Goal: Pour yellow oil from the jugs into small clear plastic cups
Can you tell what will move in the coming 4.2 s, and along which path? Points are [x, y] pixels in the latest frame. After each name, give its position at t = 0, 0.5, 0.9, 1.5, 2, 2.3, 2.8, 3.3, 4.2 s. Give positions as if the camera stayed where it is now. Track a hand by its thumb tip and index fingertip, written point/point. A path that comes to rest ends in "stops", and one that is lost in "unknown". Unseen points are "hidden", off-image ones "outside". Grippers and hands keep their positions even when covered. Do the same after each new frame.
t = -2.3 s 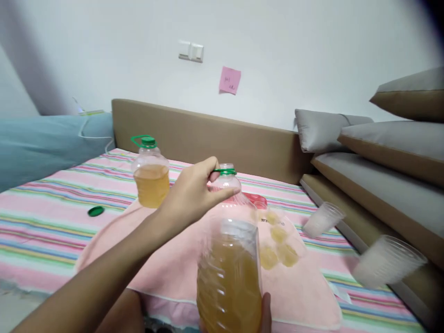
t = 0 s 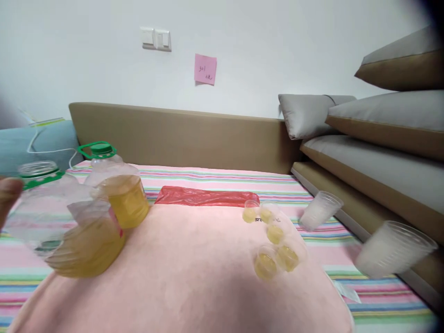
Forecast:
small clear cup with oil: [266, 263] [266, 263] [266, 263] [266, 263] [267, 263] [267, 263] [261, 241] [255, 230] [255, 229]

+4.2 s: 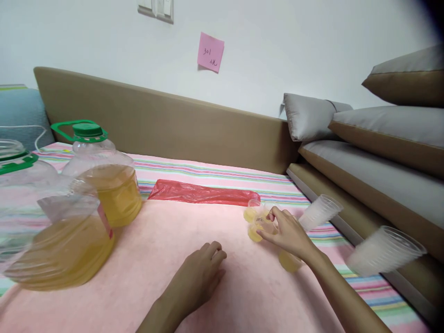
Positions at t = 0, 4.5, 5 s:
stack of clear plastic cups: [384, 252] [328, 253] [272, 270]
left hand: [215, 271]/[225, 266] outside/[259, 291] [266, 311]/[254, 276]
right hand: [261, 228]/[272, 223] [317, 283]/[339, 265] [261, 303]/[280, 271]

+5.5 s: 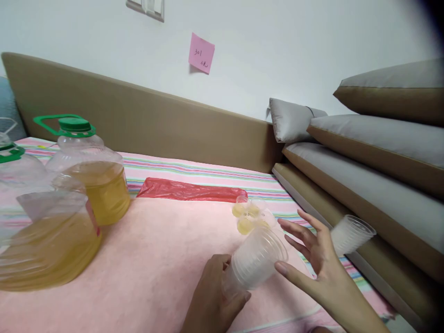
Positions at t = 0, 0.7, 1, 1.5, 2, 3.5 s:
stack of clear plastic cups: [255, 262] [257, 262] [257, 257] [256, 257] [247, 264] [240, 268]
left hand: [242, 294]/[237, 267] [238, 292]/[236, 266] [238, 290]/[235, 267] [242, 291]/[236, 266] [252, 303]/[227, 245] [239, 281]/[224, 238]
right hand: [279, 258]/[299, 215] [273, 256]/[286, 211] [279, 248]/[292, 203] [273, 252]/[284, 203] [252, 264]/[262, 209] [270, 226]/[280, 192]

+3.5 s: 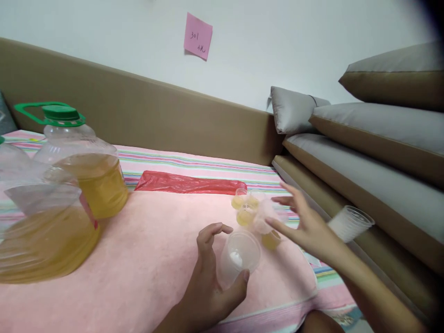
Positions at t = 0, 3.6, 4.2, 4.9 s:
stack of clear plastic cups: [238, 259] [240, 252] [238, 255] [257, 265]
empty clear plastic cup: [266, 216] [259, 232] stops
left hand: [238, 271]/[222, 230] [235, 263]/[223, 229] [236, 264]/[225, 229] [253, 292]/[241, 235]

